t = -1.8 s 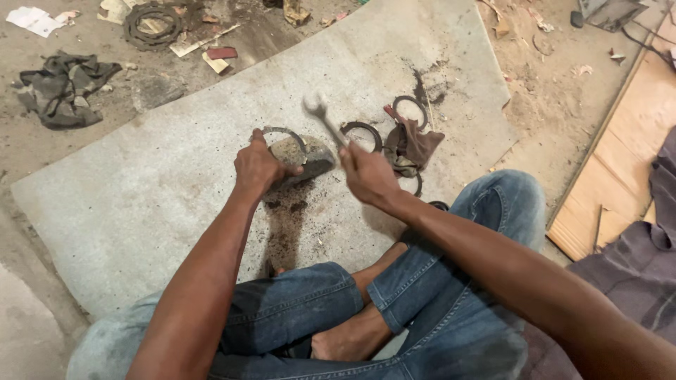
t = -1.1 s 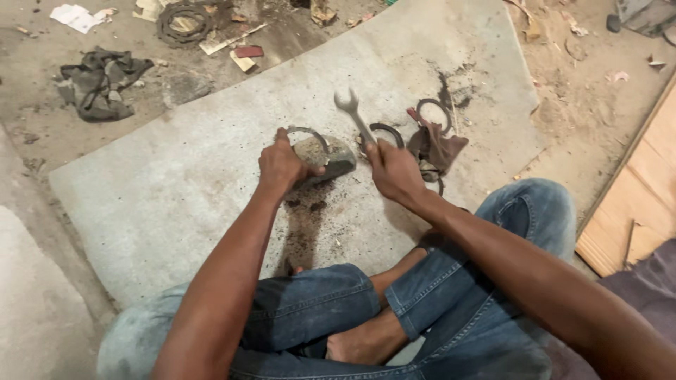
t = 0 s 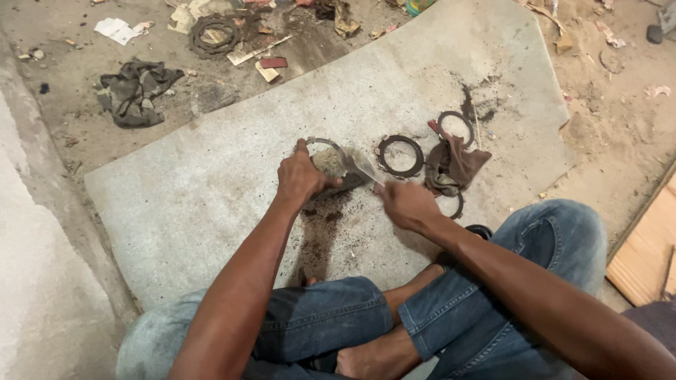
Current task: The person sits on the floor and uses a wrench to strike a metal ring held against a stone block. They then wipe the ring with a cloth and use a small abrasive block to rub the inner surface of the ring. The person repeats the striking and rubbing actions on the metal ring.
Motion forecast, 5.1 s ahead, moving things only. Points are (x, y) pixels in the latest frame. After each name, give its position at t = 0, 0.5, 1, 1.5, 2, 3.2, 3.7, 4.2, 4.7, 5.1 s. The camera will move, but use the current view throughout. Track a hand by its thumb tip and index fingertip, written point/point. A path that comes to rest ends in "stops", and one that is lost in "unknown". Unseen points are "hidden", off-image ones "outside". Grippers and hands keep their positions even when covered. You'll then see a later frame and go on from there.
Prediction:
open-ended steel wrench: (369, 176) (372, 155) (366, 174) (376, 152) (390, 133) (371, 158) (381, 148) (376, 159) (388, 137) (366, 177)
right hand: (375, 181)/(388, 200) (379, 172)/(386, 190) (379, 179)/(394, 199) (390, 167)/(396, 186) (393, 149)/(392, 166) (375, 171)/(393, 188) (387, 160)/(388, 174) (385, 173)/(391, 187) (393, 155)/(390, 172) (371, 181)/(383, 201)

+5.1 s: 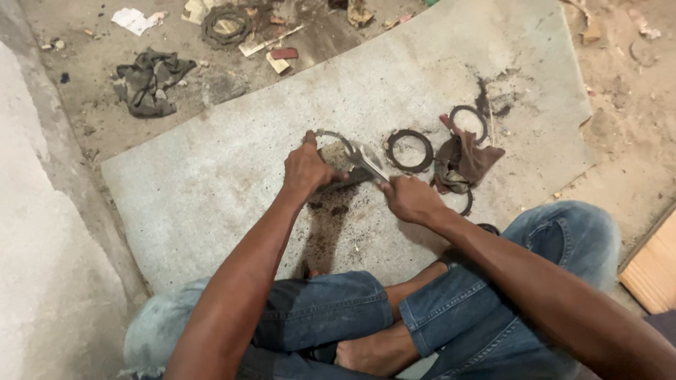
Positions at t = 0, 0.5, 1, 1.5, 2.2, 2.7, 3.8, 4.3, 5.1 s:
open-ended steel wrench: (375, 171) (386, 134) (402, 143) (384, 152) (396, 142) (381, 164) (378, 161) (393, 138) (379, 158)
right hand: (380, 176)/(392, 195) (395, 155)/(396, 174) (406, 157)/(397, 175) (393, 170)/(397, 186) (400, 161)/(402, 180) (385, 166)/(400, 189) (383, 171)/(398, 191) (398, 150)/(395, 173) (387, 169)/(390, 186)

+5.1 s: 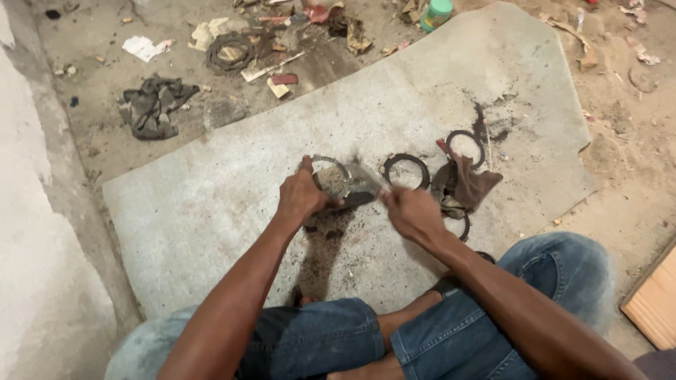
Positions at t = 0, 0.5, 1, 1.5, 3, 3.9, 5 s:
open-ended steel wrench: (377, 179) (401, 146) (372, 185) (399, 148) (372, 185) (372, 170) (374, 162)
right hand: (385, 191)/(388, 207) (402, 168)/(397, 183) (379, 195)/(392, 212) (400, 172)/(397, 188) (380, 196)/(387, 212) (392, 187)/(389, 192) (385, 184)/(392, 200)

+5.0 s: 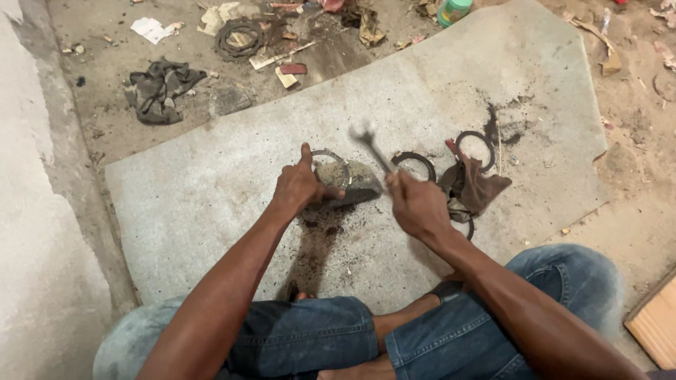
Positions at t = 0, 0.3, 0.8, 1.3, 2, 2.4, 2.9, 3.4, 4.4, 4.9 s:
open-ended steel wrench: (380, 158) (374, 171) (379, 172) (373, 165) (386, 149) (377, 155) (372, 161) (366, 183) (370, 175) (370, 182)
right hand: (391, 181)/(396, 199) (390, 188)/(393, 204) (392, 181)/(385, 188) (382, 184)/(388, 200) (390, 168)/(391, 182) (388, 174)/(385, 190) (382, 182)/(385, 193) (373, 195)/(384, 211) (377, 190)/(389, 206) (375, 196)/(388, 215)

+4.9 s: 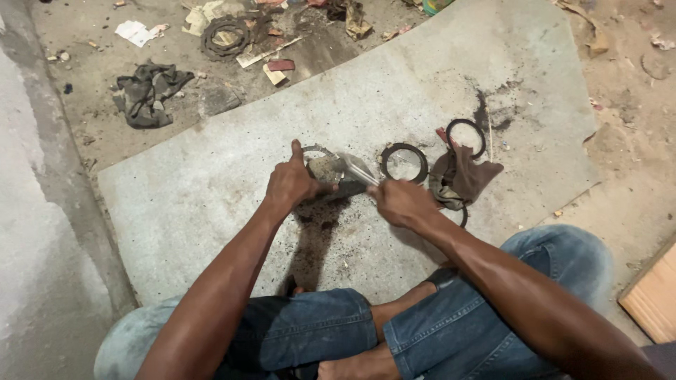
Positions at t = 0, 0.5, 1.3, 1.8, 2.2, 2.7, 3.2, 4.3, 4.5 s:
open-ended steel wrench: (364, 175) (376, 142) (365, 174) (366, 153) (363, 154) (364, 147) (364, 168) (367, 146) (364, 166)
right hand: (369, 188)/(384, 207) (383, 161)/(389, 178) (374, 182)/(389, 203) (373, 166)/(387, 187) (371, 167)/(374, 175) (376, 166)/(377, 181) (370, 177)/(385, 200) (376, 161)/(380, 184) (370, 177)/(386, 194)

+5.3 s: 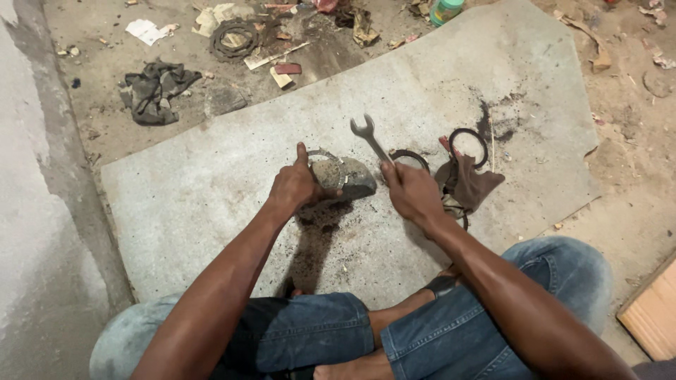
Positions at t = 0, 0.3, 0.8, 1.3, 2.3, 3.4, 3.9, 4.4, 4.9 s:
open-ended steel wrench: (378, 150) (381, 156) (368, 184) (379, 158) (377, 162) (368, 180) (373, 152) (371, 171) (369, 172)
right hand: (384, 166)/(387, 190) (387, 174)/(393, 198) (374, 196)/(393, 215) (384, 176)/(388, 196) (384, 179)/(389, 196) (373, 188)/(387, 208) (377, 168)/(381, 187) (375, 185)/(390, 203) (371, 181)/(390, 204)

